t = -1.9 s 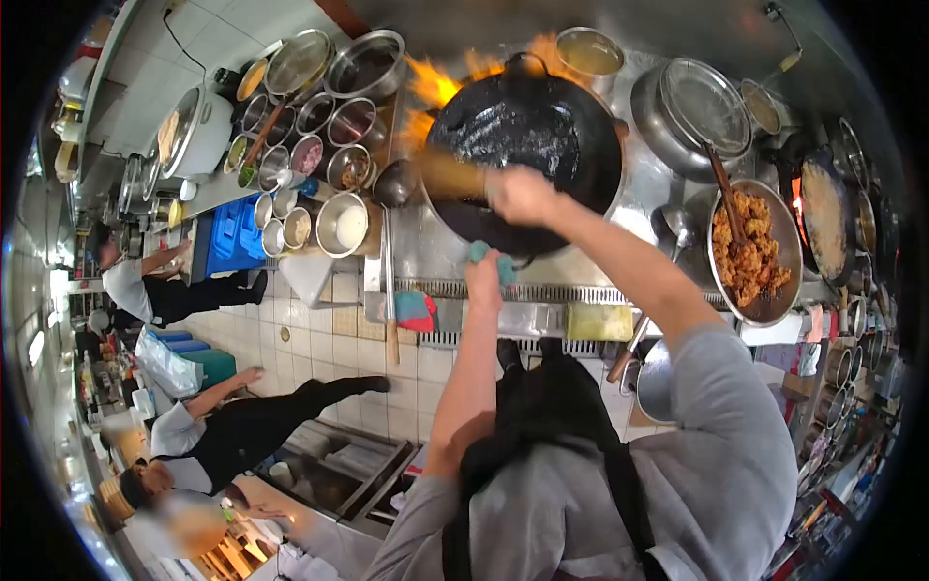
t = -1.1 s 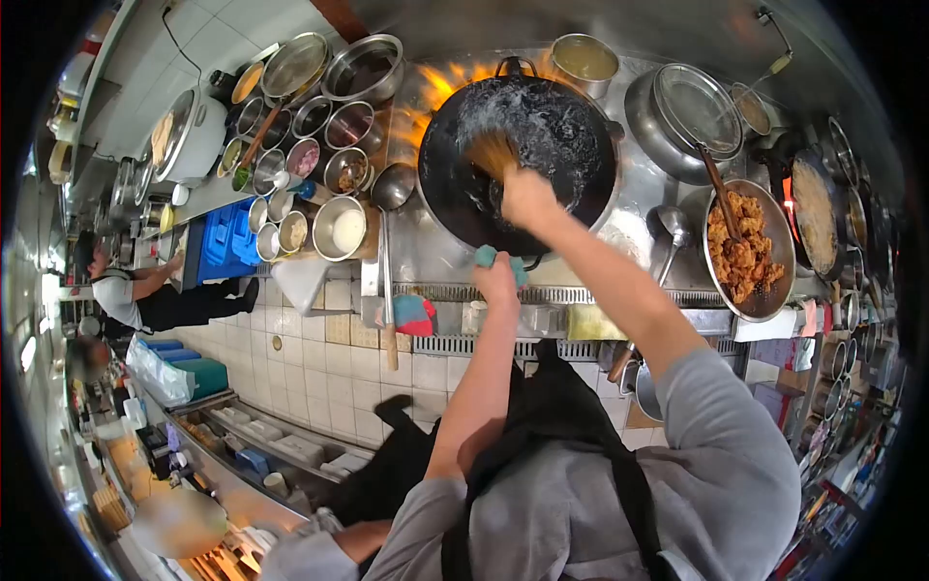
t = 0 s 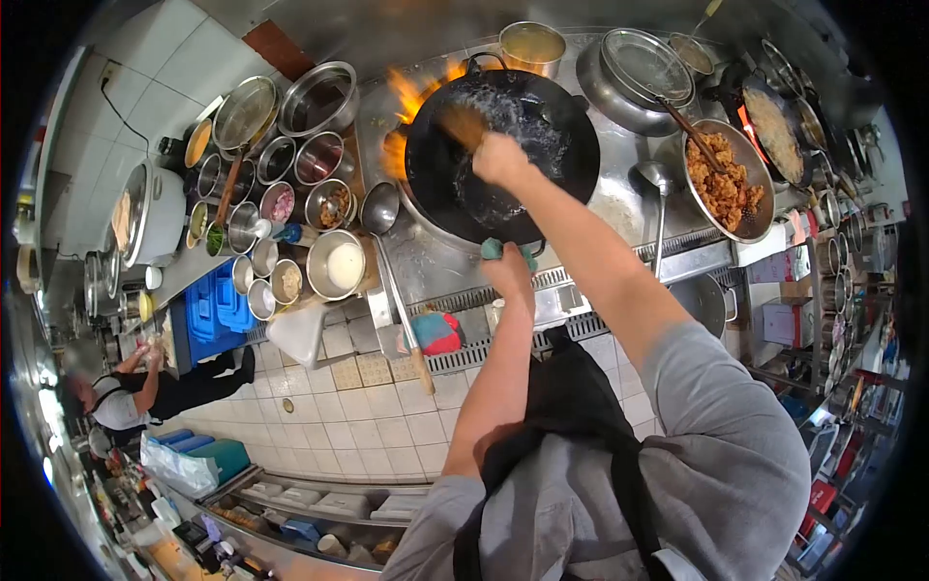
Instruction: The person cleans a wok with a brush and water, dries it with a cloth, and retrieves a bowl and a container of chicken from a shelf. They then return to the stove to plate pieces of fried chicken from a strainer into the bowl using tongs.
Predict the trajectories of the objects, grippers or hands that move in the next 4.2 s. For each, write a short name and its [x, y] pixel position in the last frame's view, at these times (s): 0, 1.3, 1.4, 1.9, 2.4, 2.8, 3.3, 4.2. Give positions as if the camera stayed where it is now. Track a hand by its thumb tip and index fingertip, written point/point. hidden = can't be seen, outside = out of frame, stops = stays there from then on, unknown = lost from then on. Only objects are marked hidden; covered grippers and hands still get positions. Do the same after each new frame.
bamboo wok brush: [469, 131] [469, 129] [468, 170] [456, 156] [461, 157] [464, 109] [510, 126] [478, 135]
teal cloth: [507, 254] [477, 372] [473, 372] [466, 368] [473, 369] [482, 370] [500, 351] [514, 257]
left hand: [513, 245]/[508, 245] [474, 353]/[479, 359] [469, 354]/[474, 358] [463, 351]/[466, 351] [471, 350]/[474, 356] [479, 350]/[482, 357] [497, 335]/[497, 337] [515, 240]/[514, 244]
right hand: [482, 157]/[489, 154] [466, 168]/[475, 163] [475, 202]/[483, 193] [460, 195]/[464, 191] [469, 196]/[473, 189] [467, 147]/[472, 144] [530, 142]/[532, 141] [480, 154]/[485, 143]

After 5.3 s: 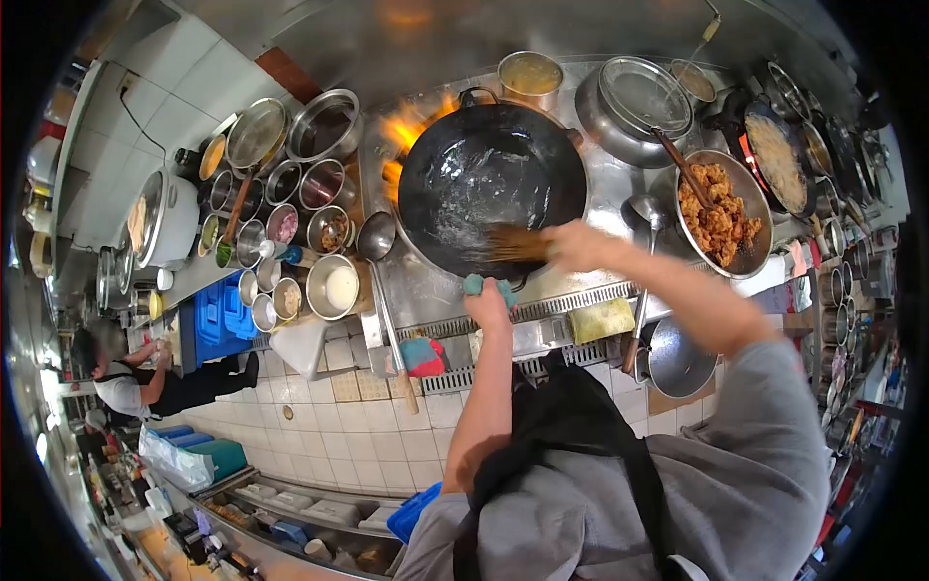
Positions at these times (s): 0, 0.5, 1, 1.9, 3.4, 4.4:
black wok: [492, 190] [493, 190] [493, 193] [493, 193] [505, 206] [551, 206]
bamboo wok brush: [520, 244] [473, 169] [462, 231] [508, 145] [565, 250] [590, 272]
teal cloth: [488, 289] [491, 292] [490, 325] [500, 319] [490, 307] [509, 335]
left hand: [493, 280]/[488, 287] [495, 278]/[495, 287] [478, 306]/[488, 312] [476, 302]/[498, 305] [489, 290]/[491, 293] [524, 331]/[492, 316]
right hand: [554, 260]/[541, 241] [489, 185]/[492, 171] [485, 245]/[482, 231] [543, 136]/[526, 132] [607, 262]/[603, 256] [592, 271]/[586, 277]

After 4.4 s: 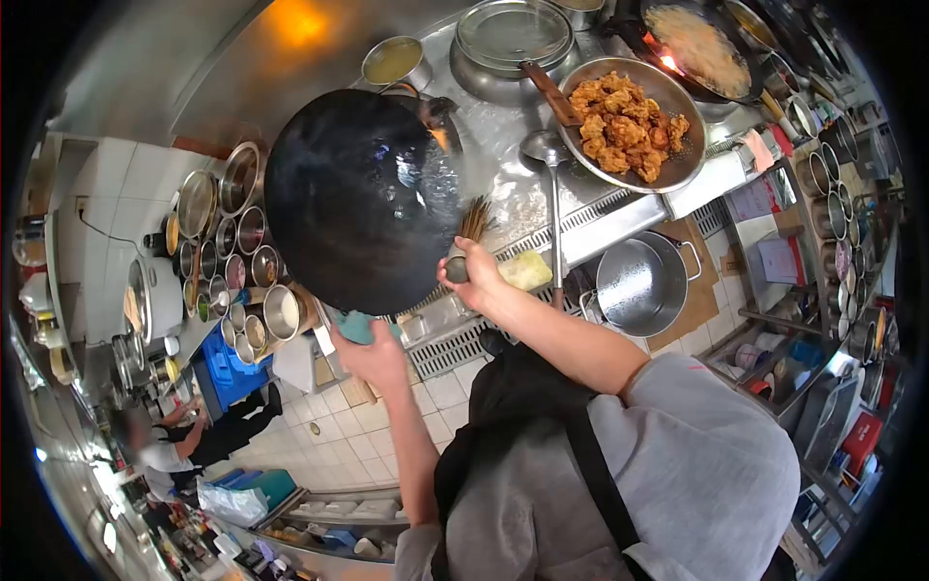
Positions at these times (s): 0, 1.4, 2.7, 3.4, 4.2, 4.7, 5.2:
bamboo wok brush: [469, 237] [505, 231] [505, 231] [494, 231] [385, 214] [366, 142] [443, 175]
teal cloth: [361, 327] [383, 296] [387, 389] [371, 333] [363, 288] [380, 282] [358, 325]
long steel ladle: [555, 218] [517, 63] [459, 171] [546, 207] stops
left hand: [373, 320]/[344, 315] [382, 278]/[387, 284] [392, 368]/[396, 365] [358, 311]/[380, 309] [388, 270]/[388, 274] [387, 268]/[392, 271] [362, 304]/[363, 304]
right hand: [457, 239]/[456, 245] [514, 123]/[524, 123] [492, 271]/[502, 251] [493, 271]/[517, 246] [407, 228]/[409, 217] [388, 177]/[391, 173] [494, 192]/[477, 177]

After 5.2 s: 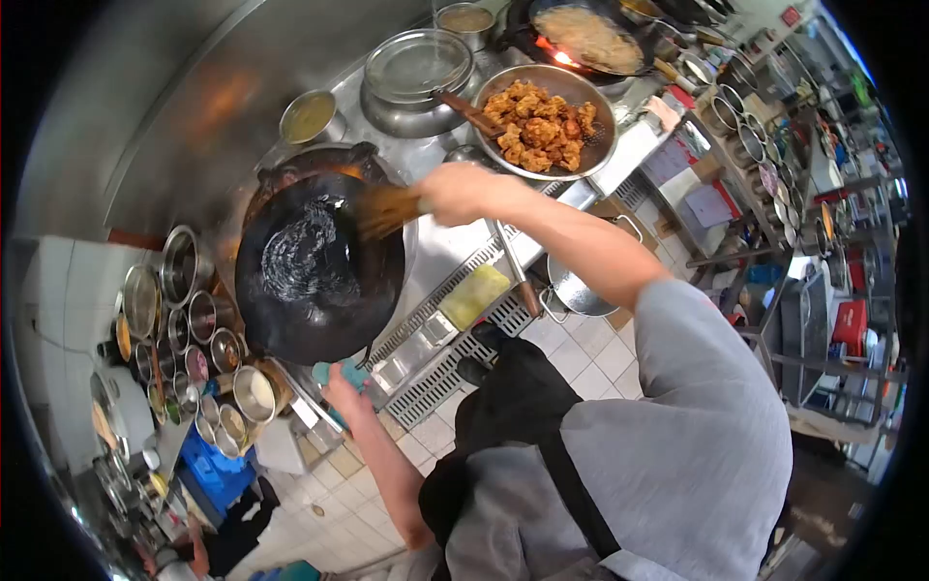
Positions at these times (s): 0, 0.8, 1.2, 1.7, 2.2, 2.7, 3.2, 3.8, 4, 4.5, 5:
black wok: [321, 269] [337, 246] [323, 255] stops
bamboo wok brush: [389, 208] [418, 272] [454, 232] [453, 240] stops
teal cloth: [341, 379] [372, 387] [340, 362] [356, 334] [369, 393] [393, 377] [348, 398] [359, 401] stops
long steel ladle: [501, 240] [501, 240] [501, 240] [494, 224] [491, 209] [474, 60] [446, 73] [403, 145] [398, 189] [466, 82] [491, 130]
wire strainer with wooden handle: [420, 70] [420, 70] [420, 70] [420, 70] [420, 70] [420, 70] [420, 70] [420, 70] [420, 70] [413, 66] [332, 84]
left hand: [337, 359]/[338, 359] [387, 372]/[347, 377] [341, 349]/[336, 350] [349, 319]/[353, 321] [371, 384]/[371, 382] [396, 370]/[395, 360] [365, 399]/[331, 393] [447, 267]/[441, 264] [454, 192]/[465, 184] [431, 115]/[433, 122] [328, 188]/[311, 175]
right hand: [443, 210]/[423, 201] [401, 287]/[405, 289] [462, 280]/[466, 250] [518, 297]/[526, 290] [516, 287]/[520, 282] [490, 95]/[491, 109] [462, 69]/[457, 78] [472, 143]/[455, 165] [454, 204]/[452, 217] [538, 174]/[529, 149] [535, 200]/[531, 184]

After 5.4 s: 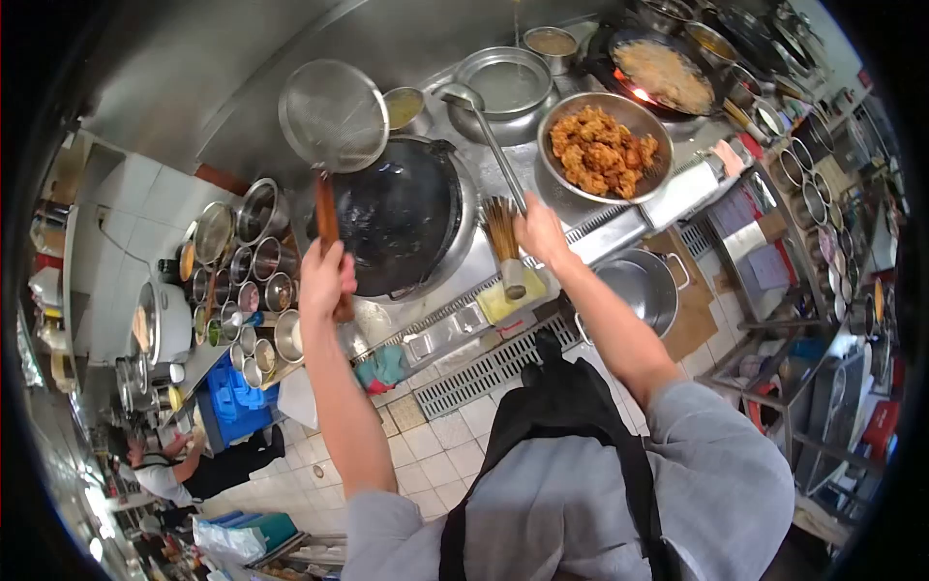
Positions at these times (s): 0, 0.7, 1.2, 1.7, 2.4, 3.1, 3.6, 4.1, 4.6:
bamboo wok brush: [504, 244] [505, 235] [358, 350] [353, 341] stops
long steel ladle: [496, 153] [531, 236] [531, 236] [531, 236] [555, 222] [719, 196] [712, 181] [688, 138] [611, 68]
wire strainer with wooden handle: [334, 119] [383, 161] [218, 275] [226, 294] [404, 162] [579, 162] [576, 124] [629, 81] [650, 123]
left hand: [341, 241]/[344, 244] [431, 325]/[440, 322] [307, 425]/[313, 410] [310, 433]/[315, 422] [492, 340]/[497, 334] [657, 300]/[660, 295] [663, 241]/[661, 236] [716, 192]/[717, 195] [728, 209]/[710, 209]
right hand: [523, 221]/[528, 200] [501, 291]/[523, 254] [381, 370]/[378, 366] [389, 387]/[384, 368] [587, 287]/[585, 285] [730, 237]/[728, 237] [732, 223]/[732, 225] [720, 170]/[714, 172] [653, 89]/[650, 91]

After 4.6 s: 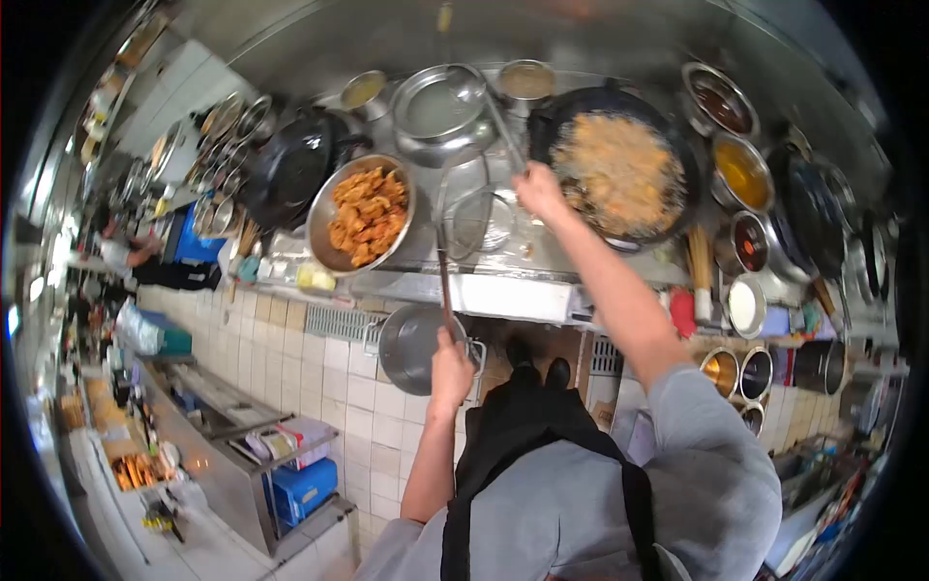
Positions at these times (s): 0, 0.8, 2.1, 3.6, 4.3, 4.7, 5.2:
long steel ladle: [501, 131] [520, 119] [682, 189] [695, 198] [688, 235] [669, 221] [682, 200]
wire strainer with wooden handle: [464, 208] [440, 198] [542, 84] [673, 104] [594, 151] [611, 159] [614, 157]
left hand: [460, 344]/[445, 327] [430, 330]/[417, 313] [502, 241]/[497, 225] [638, 239]/[629, 225] [594, 290]/[587, 282] [602, 272]/[596, 262] [588, 272]/[589, 264]
right hand: [516, 174]/[521, 174] [546, 150]/[544, 154] [681, 253]/[691, 251] [696, 246]/[697, 254] [674, 287]/[672, 288] [666, 267]/[667, 271] [695, 278]/[701, 260]

